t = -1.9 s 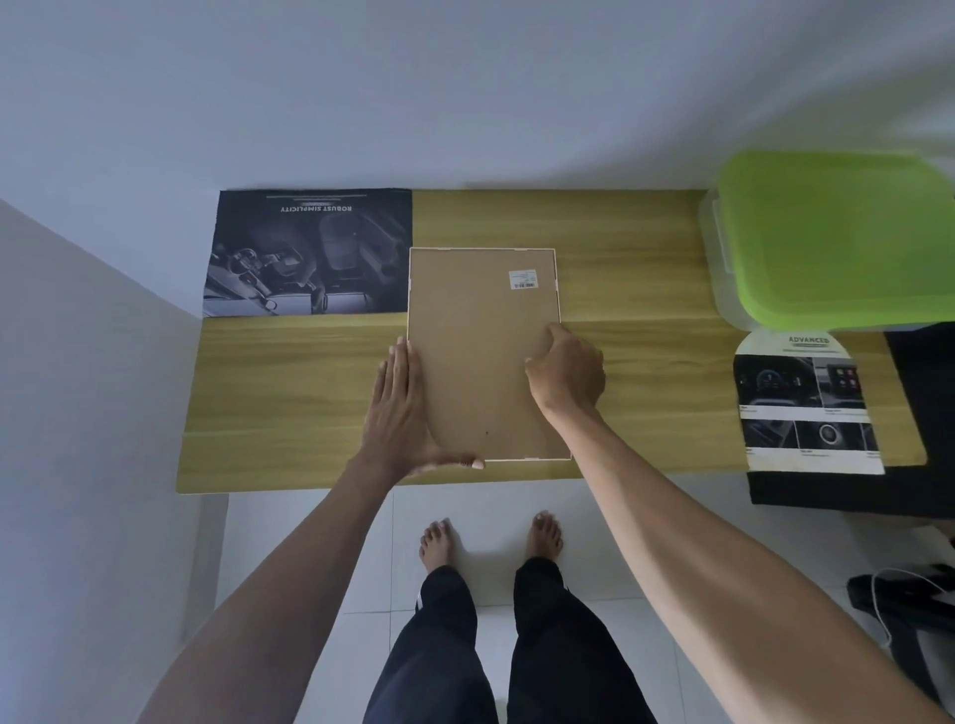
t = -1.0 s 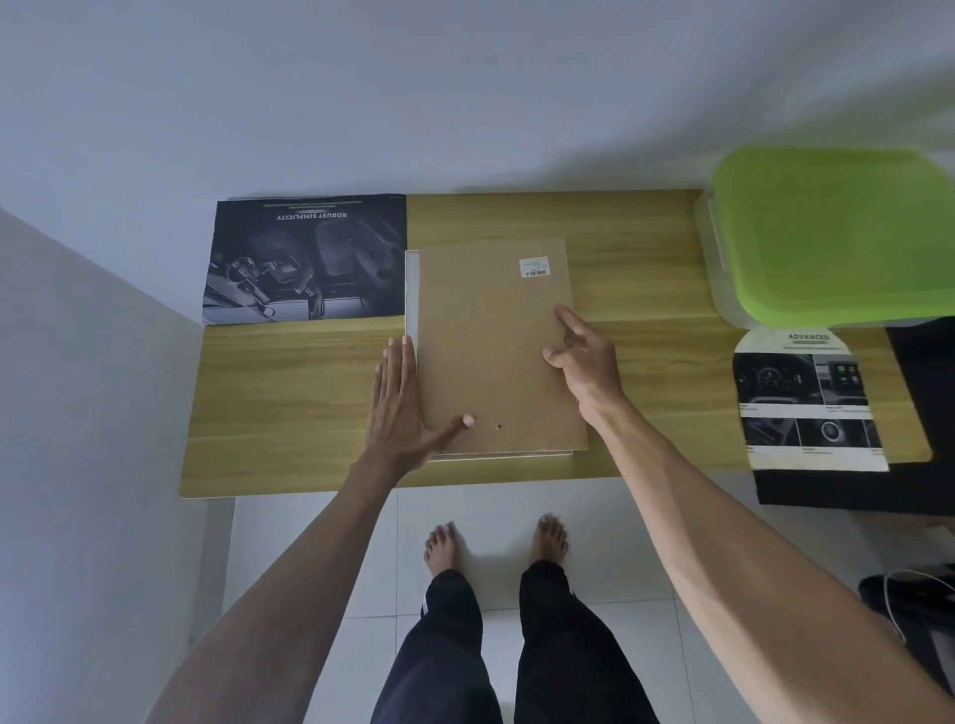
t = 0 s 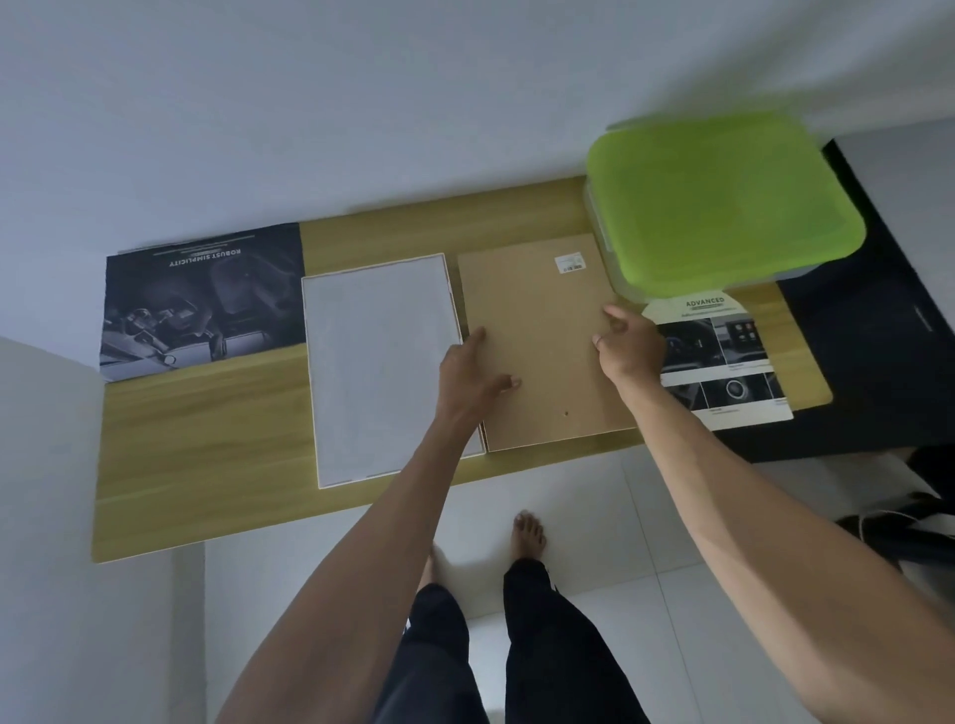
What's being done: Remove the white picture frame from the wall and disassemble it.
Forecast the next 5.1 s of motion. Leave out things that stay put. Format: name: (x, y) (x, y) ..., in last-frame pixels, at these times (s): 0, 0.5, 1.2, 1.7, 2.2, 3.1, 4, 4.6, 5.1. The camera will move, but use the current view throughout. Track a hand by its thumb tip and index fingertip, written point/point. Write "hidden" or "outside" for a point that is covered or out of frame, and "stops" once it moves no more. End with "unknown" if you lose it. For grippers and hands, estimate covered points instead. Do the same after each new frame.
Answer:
blank white paper sheet: (388, 369) (388, 369) (388, 369) (388, 369) (383, 364) (371, 276) (426, 340) (591, 369) (717, 365)
left hand: (518, 381)/(480, 332) (517, 381)/(496, 361) (408, 369)/(356, 355) (392, 387)/(337, 368) (388, 383)/(332, 360) (328, 339)/(297, 306) (323, 360)/(319, 321) (520, 384)/(509, 344) (661, 378)/(643, 345)
right hand: (602, 339)/(606, 307) (592, 341)/(600, 318) (489, 335)/(486, 314) (438, 363)/(440, 338) (419, 348)/(413, 322) (406, 274)/(420, 225) (526, 318)/(527, 282) (700, 356)/(693, 321) (826, 351)/(815, 316)

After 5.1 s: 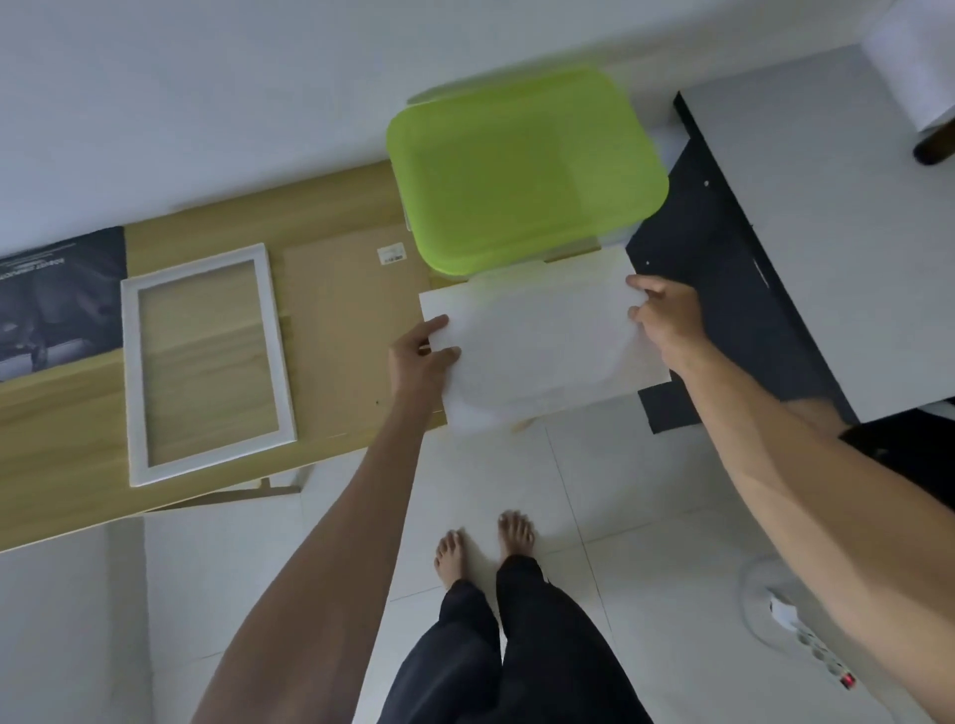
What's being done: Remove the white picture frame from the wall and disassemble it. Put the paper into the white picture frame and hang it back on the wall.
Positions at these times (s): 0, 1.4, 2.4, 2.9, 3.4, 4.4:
blank white paper sheet: (543, 337) (574, 326) stops
dark car brochure page: (57, 303) (57, 303) (57, 303) (59, 305) (50, 308) outside
left hand: (457, 357)/(444, 325) (402, 341)/(392, 329) outside outside outside outside
right hand: (637, 315)/(630, 280) (597, 310)/(592, 293) (104, 344)/(103, 321) (67, 342)/(89, 309) (64, 337)/(69, 301) outside

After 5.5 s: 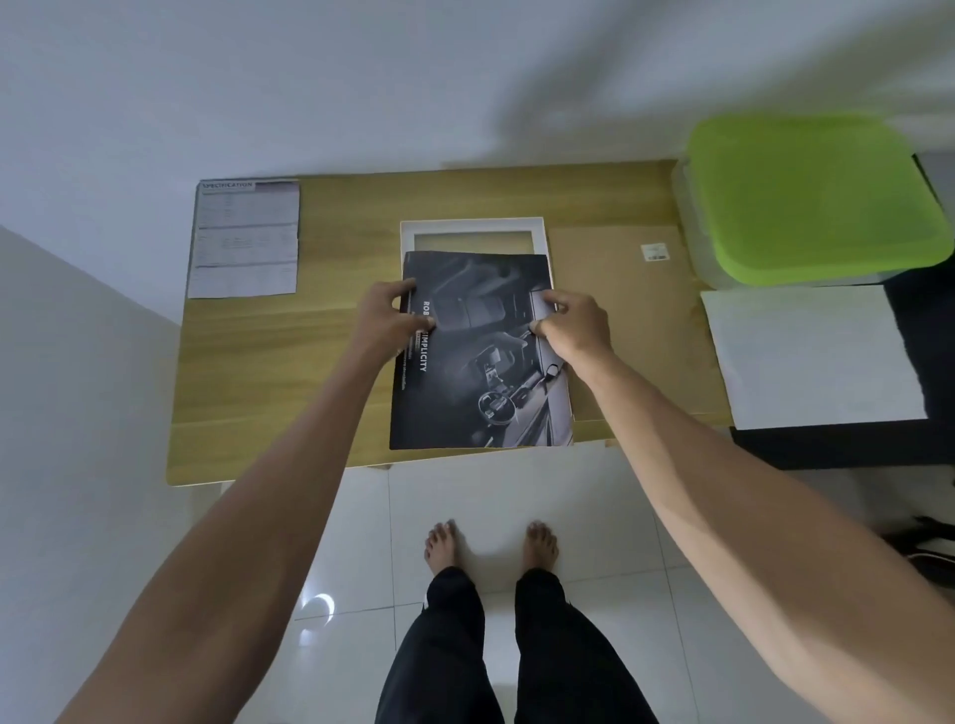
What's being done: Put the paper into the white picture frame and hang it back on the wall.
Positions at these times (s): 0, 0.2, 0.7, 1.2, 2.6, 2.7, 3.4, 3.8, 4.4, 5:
large brown backing board: (634, 321) (634, 321) (634, 321) (634, 321) (634, 321) (651, 315) (587, 295) (501, 325) (485, 315) (477, 310)
dark car brochure page: (479, 349) (483, 348) (482, 320) (480, 313) (484, 316) (484, 316) (484, 316) (484, 316) hidden hidden
left hand: (434, 331)/(409, 289) (438, 331)/(408, 289) (437, 302)/(405, 265) (434, 296)/(404, 261) (637, 304)/(588, 282) (634, 301)/(585, 277) (530, 282)/(498, 244) (444, 320)/(418, 287) (434, 314)/(405, 281) (430, 309)/(403, 275)
right hand: (534, 323)/(539, 292) (536, 321)/(545, 287) (536, 297)/(545, 266) (519, 296)/(541, 265) (685, 319)/(691, 289) (679, 316)/(692, 287) (616, 291)/(634, 251) (542, 319)/(560, 282) (526, 311)/(547, 272) (513, 307)/(543, 269)

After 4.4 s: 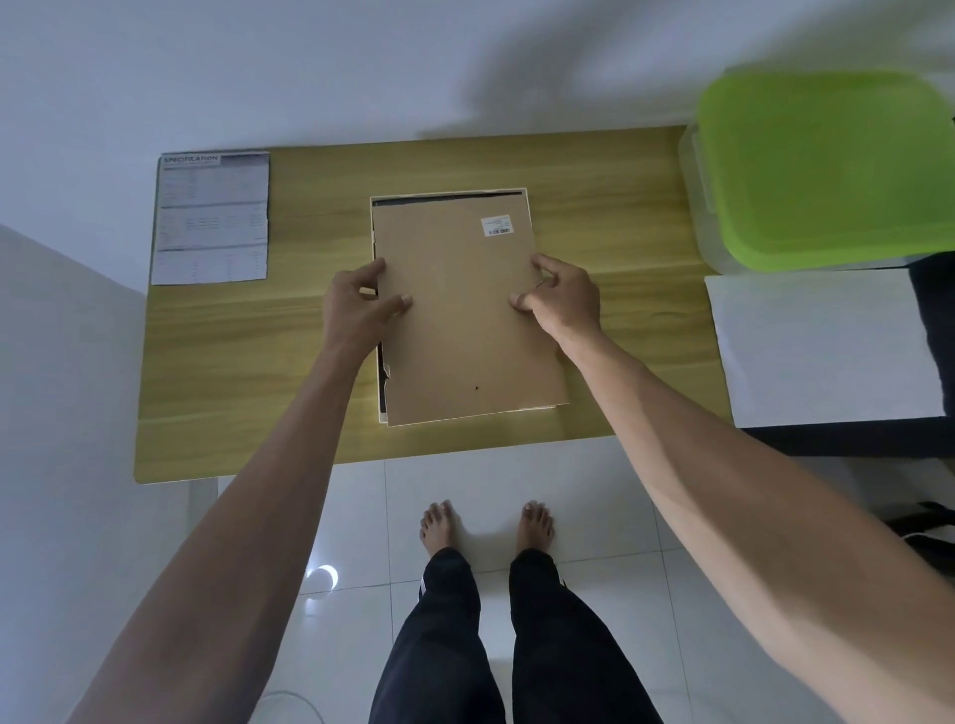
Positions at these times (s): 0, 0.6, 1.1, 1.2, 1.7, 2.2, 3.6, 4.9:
large brown backing board: (464, 305) (457, 299) (458, 296) (458, 300) (459, 310) (459, 308) (455, 147) hidden
large white picture frame: (458, 302) (458, 302) (458, 302) (458, 302) (460, 311) (459, 309) (464, 111) outside
left hand: (411, 302)/(381, 265) (408, 296)/(380, 259) (412, 328)/(383, 274) (415, 343)/(385, 282) (423, 351)/(389, 297) (423, 358)/(396, 266) (455, 98)/(363, 29) unknown
right hand: (511, 298)/(535, 255) (497, 293)/(532, 251) (502, 335)/(536, 265) (502, 345)/(534, 272) (498, 368)/(533, 274) (499, 364)/(517, 259) (514, 185)/(484, 71) outside

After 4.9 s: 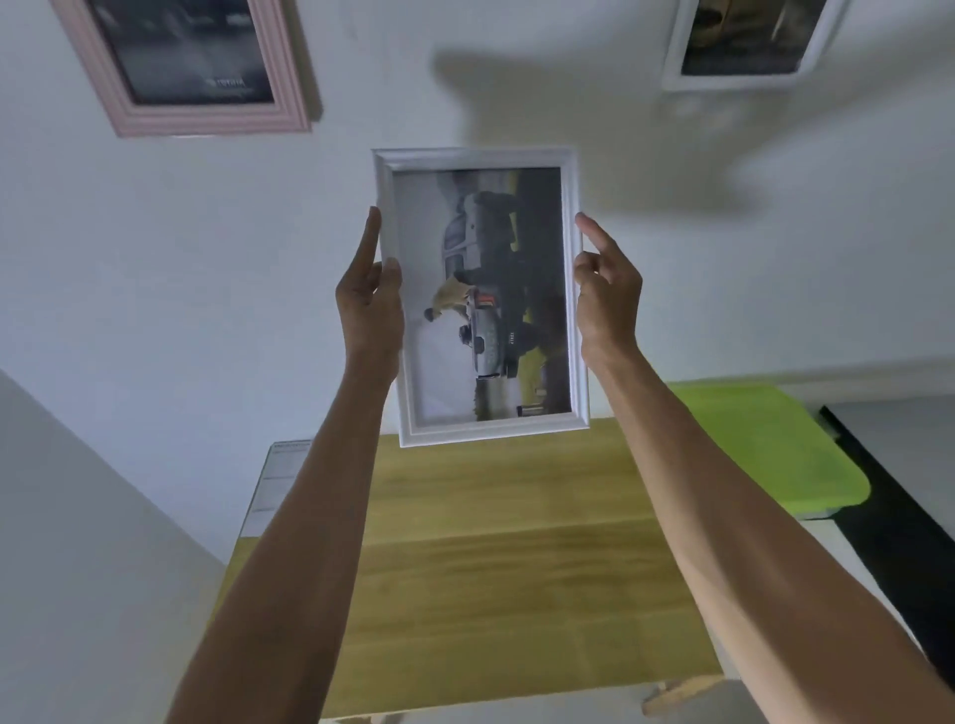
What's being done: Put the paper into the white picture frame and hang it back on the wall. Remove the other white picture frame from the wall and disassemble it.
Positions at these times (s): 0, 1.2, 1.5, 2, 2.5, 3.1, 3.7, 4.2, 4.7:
large white picture frame: (485, 296) (490, 119) (490, 114) (488, 104) stops
dark car brochure page: (485, 296) (490, 117) (490, 113) (488, 103) stops
small white picture frame: (751, 36) (751, 36) (751, 36) (751, 36) (751, 36) (751, 36) outside outside (658, 217)
left hand: (393, 268)/(374, 217) (390, 81)/(367, 19) (396, 77)/(373, 11) (397, 82)/(361, 23) (398, 80)/(362, 34) outside (709, 8)/outside (717, 2)/outside (605, 247)/(592, 178)
right hand: (580, 267)/(571, 224) (591, 77)/(596, 30) (588, 85)/(597, 34) (575, 95)/(590, 58) (577, 108)/(594, 68) outside outside outside (728, 254)/(721, 215)

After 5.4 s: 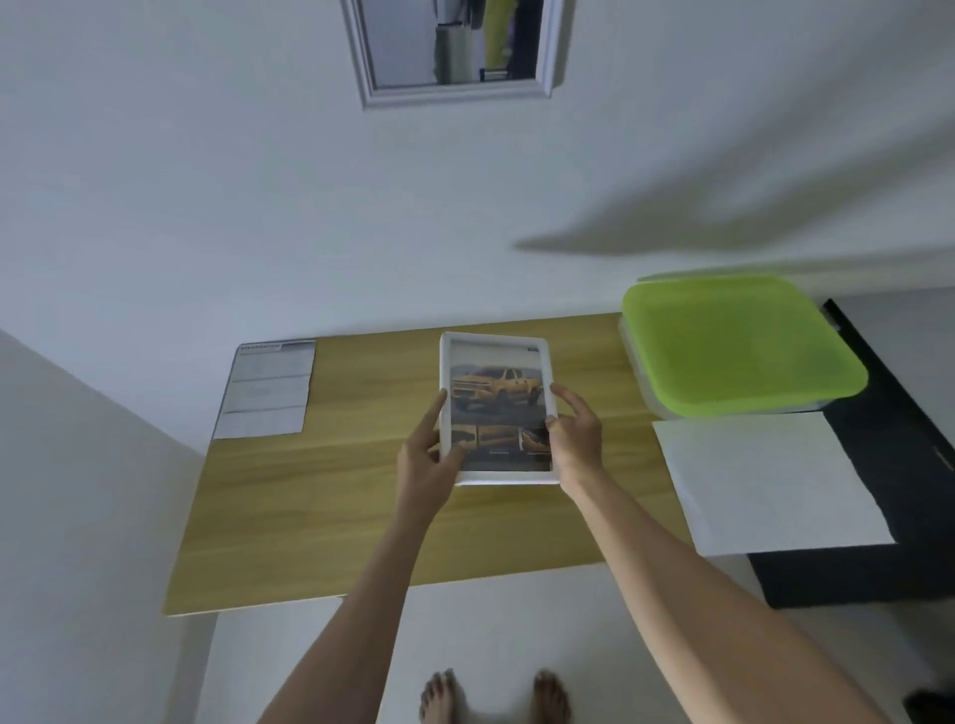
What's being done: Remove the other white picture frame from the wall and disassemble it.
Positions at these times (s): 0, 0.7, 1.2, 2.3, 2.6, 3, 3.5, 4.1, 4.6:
small white picture frame: (498, 408) (477, 390) (458, 371) (459, 465) stops
small taped cardboard backing: hidden hidden (458, 368) (458, 464) (457, 463) (460, 465) (461, 459) (475, 438) (578, 451)
left hand: (463, 444)/(443, 388) (460, 423)/(460, 367) (433, 373)/(411, 334) (434, 468)/(407, 435) (460, 502)/(402, 430) (464, 536)/(406, 442) (466, 531)/(405, 440) (456, 447)/(438, 418) (550, 453)/(529, 415)
right hand: (554, 431)/(549, 389) (463, 339)/(455, 304) (497, 325)/(494, 281) (493, 446)/(499, 412) (482, 429)/(494, 397) (476, 428)/(493, 401) (474, 412)/(492, 392) (506, 414)/(515, 373) (597, 428)/(603, 400)

